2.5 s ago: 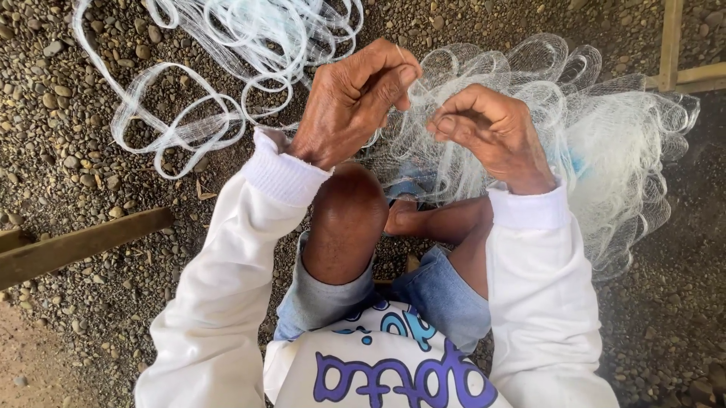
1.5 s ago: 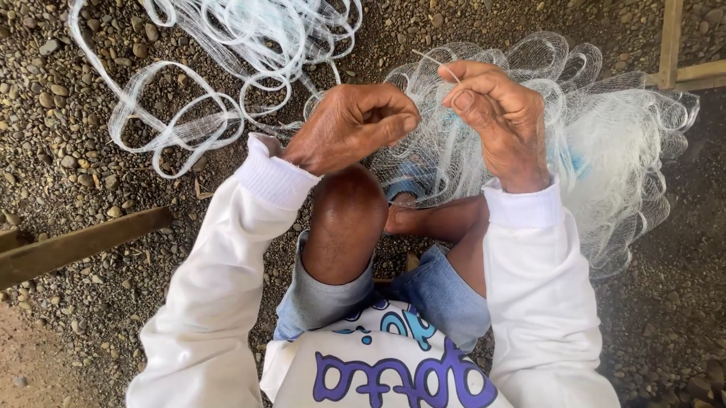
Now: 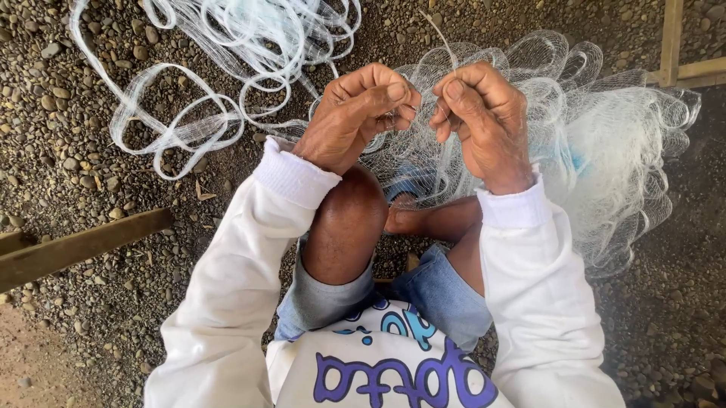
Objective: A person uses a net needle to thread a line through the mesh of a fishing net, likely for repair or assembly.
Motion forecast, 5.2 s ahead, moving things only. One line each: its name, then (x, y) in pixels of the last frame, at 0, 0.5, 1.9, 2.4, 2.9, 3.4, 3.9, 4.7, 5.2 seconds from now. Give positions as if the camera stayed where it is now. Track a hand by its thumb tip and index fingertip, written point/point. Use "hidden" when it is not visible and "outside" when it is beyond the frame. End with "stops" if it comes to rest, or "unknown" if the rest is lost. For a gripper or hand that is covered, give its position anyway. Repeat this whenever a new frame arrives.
thin net needle: (450, 57) (439, 51) (419, 103) (428, 98) (410, 63) (443, 94) (451, 97) (460, 78) (451, 78)
left hand: (401, 89)/(399, 96) (402, 94)/(402, 100) (386, 74)/(397, 69) (424, 102)/(435, 92) (408, 59)/(411, 63) (444, 84)/(448, 90) (410, 99)/(423, 106) (426, 100)/(424, 108) (428, 83)/(431, 84)
right hand: (448, 87)/(439, 90) (446, 83)/(442, 63) (435, 116)/(426, 121) (434, 107)/(427, 105) (463, 105)/(466, 106) (438, 115)/(432, 95) (466, 91)/(459, 90) (473, 83)/(469, 86) (468, 85)/(465, 87)

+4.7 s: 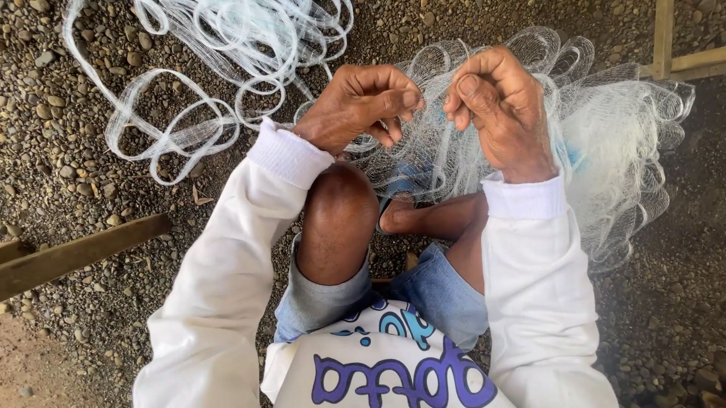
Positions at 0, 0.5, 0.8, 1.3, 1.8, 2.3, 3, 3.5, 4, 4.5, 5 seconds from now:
thin net needle: (449, 75) (440, 76) (437, 80) (431, 81) (431, 85) (421, 90) (421, 82) (409, 79) (412, 75) (418, 77) (398, 44)
left hand: (416, 97)/(415, 106) (416, 80)/(420, 82) (414, 71)/(417, 77) (408, 74)/(409, 86) (414, 90)/(417, 94) (408, 79)/(408, 85) (402, 75)/(400, 88) (393, 69)/(392, 79) (413, 89)/(413, 92) (411, 80)/(418, 87) (405, 51)/(414, 59)
right hand: (462, 80)/(458, 83) (457, 82)/(455, 84) (453, 86)/(450, 86) (449, 86)/(447, 85) (448, 86)/(445, 87) (442, 86)/(438, 84) (440, 91)/(443, 90) (437, 82)/(433, 88) (424, 72)/(429, 75) (425, 75)/(430, 77) (421, 98)/(419, 90)

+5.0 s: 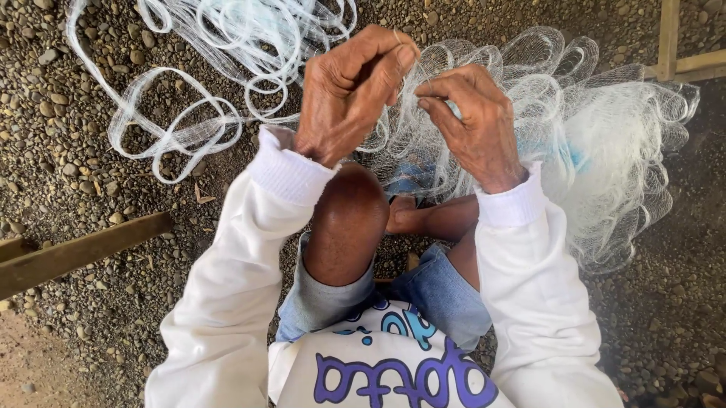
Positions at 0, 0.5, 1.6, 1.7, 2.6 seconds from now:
thin net needle: (400, 45) (426, 69) (467, 65) (465, 67) (517, 109)
loose translucent fishing net with blue line: (554, 143) (556, 144) (556, 143) (553, 144) (465, 121)
left hand: (408, 52)/(417, 60) (424, 82)/(425, 86) (387, 106)/(401, 115) (364, 78)/(379, 72) (336, 77)/(324, 93)
right hand: (423, 99)/(421, 91) (437, 116)/(434, 67) (464, 93)/(460, 91) (462, 94)/(460, 93) (503, 141)/(495, 135)

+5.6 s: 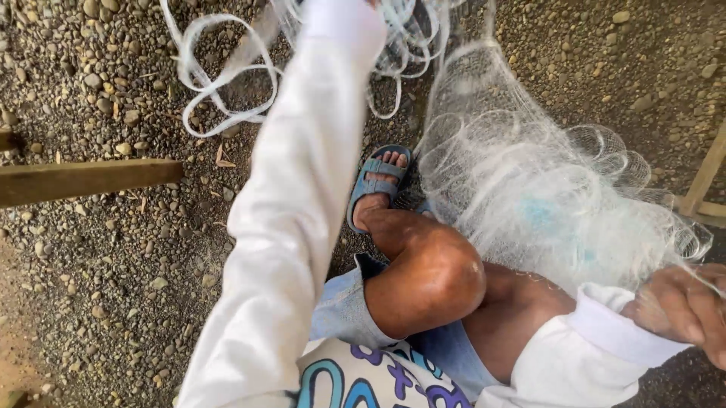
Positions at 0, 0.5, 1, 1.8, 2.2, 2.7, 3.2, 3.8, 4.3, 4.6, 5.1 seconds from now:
thin net needle: hidden (704, 210) (674, 206) (614, 198) (634, 212) (632, 256) (707, 206) outside outside outside (640, 222)
loose translucent fishing net with blue line: hidden (528, 210) (534, 207) (557, 238) (593, 271) (561, 250) (554, 236) (534, 233) (513, 186) (554, 272) (594, 297)
pile of coiled pale blue netting: hidden (337, 28) (333, 26) (361, 61) (361, 61) (361, 61) (345, 55) (355, 51) stops

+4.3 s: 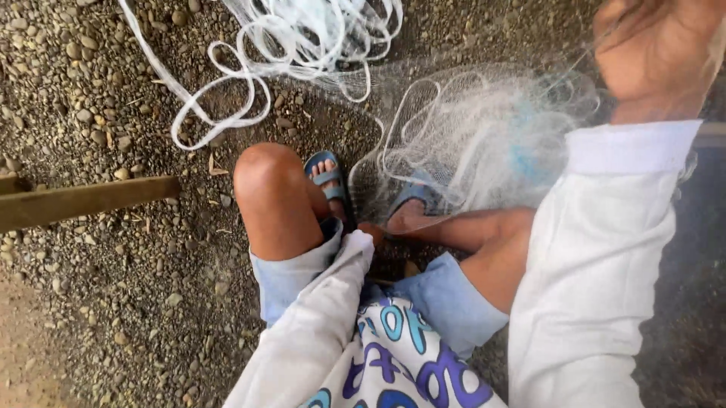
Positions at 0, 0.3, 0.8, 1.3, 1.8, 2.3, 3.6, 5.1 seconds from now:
thin net needle: (641, 23) (646, 11) (565, 75) (549, 75) (540, 53) (517, 38) (527, 71) (484, 76)
loose translucent fishing net with blue line: (493, 142) (507, 145) (546, 158) (588, 173) (586, 154) (609, 161) (623, 159) (606, 151)
left hand: (381, 233)/(378, 238) (388, 210)/(384, 212) (426, 233)/(434, 240) (490, 86)/(499, 92) (486, 84)/(484, 90) (480, 33)/(476, 45) (479, 46)/(474, 60) (468, 65)/(471, 75)

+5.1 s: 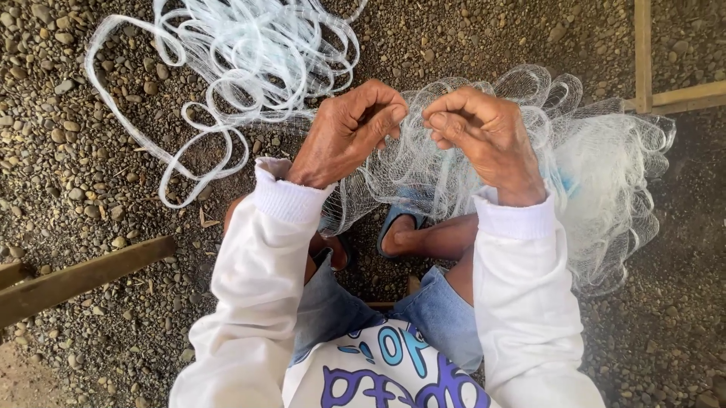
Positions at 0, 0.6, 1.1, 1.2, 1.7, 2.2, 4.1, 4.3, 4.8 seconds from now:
thin net needle: (417, 116) (410, 112) (430, 106) (429, 106) (428, 106) (431, 114) hidden hidden hidden
loose translucent fishing net with blue line: (544, 170) (548, 167) (547, 168) (546, 167) (544, 167) (548, 169) (554, 182) (636, 207) (578, 179)
left hand: (398, 110)/(404, 118) (400, 109)/(406, 112) (397, 108)/(417, 100) (395, 109)/(416, 99) (408, 120)/(413, 96) (423, 121)/(429, 106) unknown
right hand: (435, 120)/(428, 114) (436, 134)/(429, 132) (448, 119)/(440, 119) (449, 120)/(440, 120) (445, 122)/(438, 120) (437, 120)/(432, 121) (666, 179)/(654, 186) outside (578, 206)/(578, 185)

